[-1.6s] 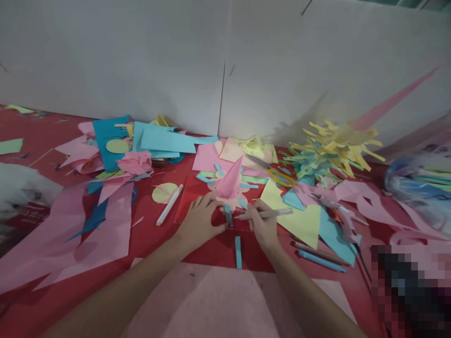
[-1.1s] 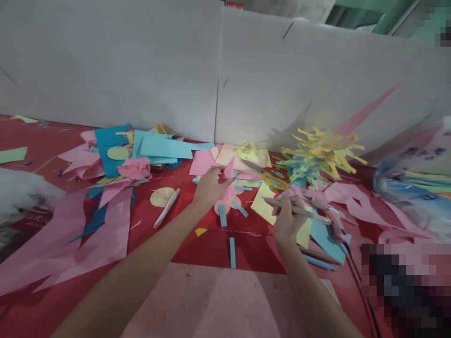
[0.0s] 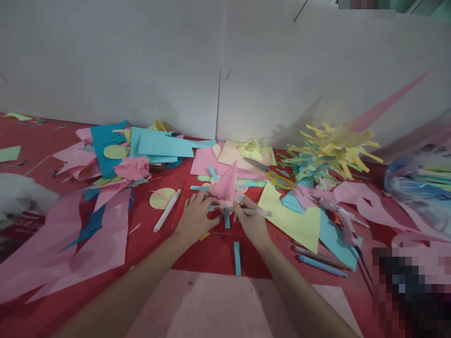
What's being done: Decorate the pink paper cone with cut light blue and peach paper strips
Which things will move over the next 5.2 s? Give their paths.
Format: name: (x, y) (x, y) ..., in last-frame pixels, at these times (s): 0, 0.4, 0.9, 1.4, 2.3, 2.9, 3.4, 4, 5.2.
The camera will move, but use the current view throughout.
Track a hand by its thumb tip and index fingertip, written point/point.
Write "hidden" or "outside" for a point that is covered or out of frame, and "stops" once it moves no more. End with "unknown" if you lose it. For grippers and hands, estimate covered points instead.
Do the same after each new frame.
white marker pen: (250, 211) (253, 212) (254, 213) (259, 219) (258, 221) (260, 220) (311, 218) (328, 223) (265, 222)
left hand: (218, 215)/(219, 205) (217, 215)/(219, 205) (217, 216)/(220, 205) (219, 216)/(220, 205) (223, 227)/(222, 206) (222, 224)/(221, 206) (240, 178)/(233, 163) (240, 173)/(239, 161) (222, 216)/(226, 213)
right hand: (236, 203)/(240, 215) (236, 203)/(241, 215) (237, 205)/(241, 217) (241, 208)/(245, 222) (238, 212)/(245, 226) (244, 212)/(249, 225) (302, 204)/(303, 219) (314, 205)/(312, 220) (247, 212)/(252, 225)

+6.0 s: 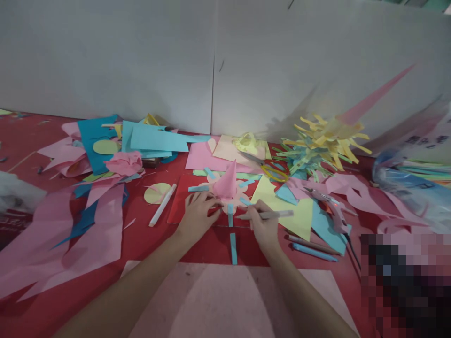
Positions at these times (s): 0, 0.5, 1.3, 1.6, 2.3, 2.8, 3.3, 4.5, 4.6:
white marker pen: (268, 215) (303, 210) (307, 209) (288, 212) (268, 207) (256, 206) (257, 209) (259, 216) (257, 217)
left hand: (219, 210)/(222, 206) (239, 182)/(231, 170) (215, 182)/(215, 170) (195, 191)/(197, 188) (219, 208)/(219, 199) (225, 216)/(224, 202) (223, 218)/(224, 203) (222, 225)/(225, 204) (222, 225)/(225, 204)
right hand: (250, 205)/(256, 220) (291, 196)/(291, 209) (297, 195)/(296, 207) (276, 197)/(275, 212) (254, 194)/(254, 208) (241, 198)/(245, 210) (241, 201)/(246, 213) (241, 208)/(247, 220) (241, 208)/(247, 220)

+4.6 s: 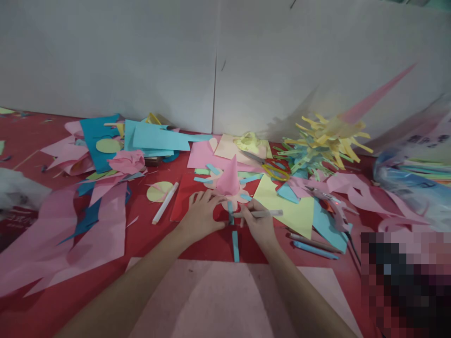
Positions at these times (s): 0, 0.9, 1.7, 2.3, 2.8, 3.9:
white marker pen: (259, 214) (323, 207) (323, 207) (263, 205) stops
left hand: (225, 223)/(227, 202) (236, 175)/(228, 164) (229, 183)/(226, 168) (228, 209)/(226, 198) (228, 214)/(225, 198) (227, 214)/(226, 198)
right hand: (243, 205)/(249, 218) (309, 192)/(309, 201) (309, 192)/(310, 201) (249, 194)/(252, 206) (243, 195)/(246, 206) (245, 197)/(250, 208)

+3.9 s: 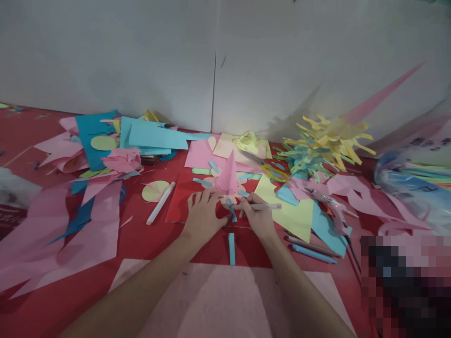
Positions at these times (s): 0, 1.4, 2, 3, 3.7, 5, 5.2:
white marker pen: (258, 207) (261, 212) (264, 211) (314, 211) (316, 208) (260, 204) (261, 204)
left hand: (224, 215)/(223, 199) (227, 219)/(224, 199) (226, 219)/(224, 199) (240, 173)/(232, 159) (238, 174)/(232, 155) (232, 213)/(226, 196) (232, 214)/(227, 196)
right hand: (243, 198)/(247, 210) (245, 202)/(250, 216) (246, 203)/(252, 217) (304, 195)/(299, 207) (302, 193)/(298, 205) (248, 193)/(250, 207) (248, 194)/(248, 206)

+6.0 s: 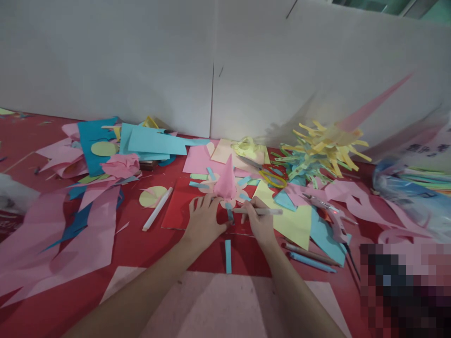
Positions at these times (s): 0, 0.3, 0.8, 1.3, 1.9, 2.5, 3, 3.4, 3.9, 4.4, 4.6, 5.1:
pink paper cone with peach petals and blue strips: (226, 181) (226, 181) (226, 181) (226, 181) (226, 181) (226, 181) (229, 178) (226, 168) (226, 186) stops
white marker pen: (259, 211) (258, 213) (259, 214) (261, 217) (261, 218) (268, 220) (315, 215) (314, 215) (280, 213) (255, 211) (255, 213) (258, 216)
left hand: (229, 221)/(224, 202) (228, 222)/(224, 202) (228, 223)/(224, 202) (229, 222)/(223, 201) (227, 223)/(225, 202) (231, 226)/(224, 202) (235, 177)/(225, 164) (233, 160)/(228, 149) (214, 197)/(218, 195) (222, 212)/(223, 206) stops
right hand: (245, 202)/(246, 213) (245, 204)/(245, 216) (246, 204)/(247, 216) (247, 206)/(249, 220) (247, 208)/(250, 222) (256, 207)/(258, 222) (307, 202)/(303, 213) (310, 203)/(304, 210) (272, 200)/(270, 213) (243, 202)/(245, 215) (242, 203)/(246, 216) (245, 205)/(248, 219)

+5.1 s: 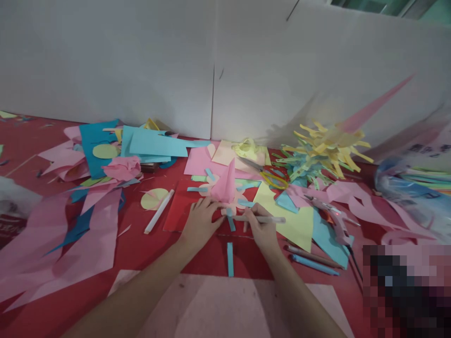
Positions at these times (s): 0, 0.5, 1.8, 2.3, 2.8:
white marker pen: (260, 219) (261, 219) (262, 221) (282, 218) (295, 203)
left hand: (223, 215)/(224, 208) (223, 215)/(224, 209) (224, 215)/(224, 209) (221, 210)/(223, 205) (235, 165)/(232, 160)
right hand: (246, 208)/(249, 222) (246, 209)/(250, 222) (246, 212)/(251, 226) (269, 205)/(268, 218) (286, 188)/(278, 187)

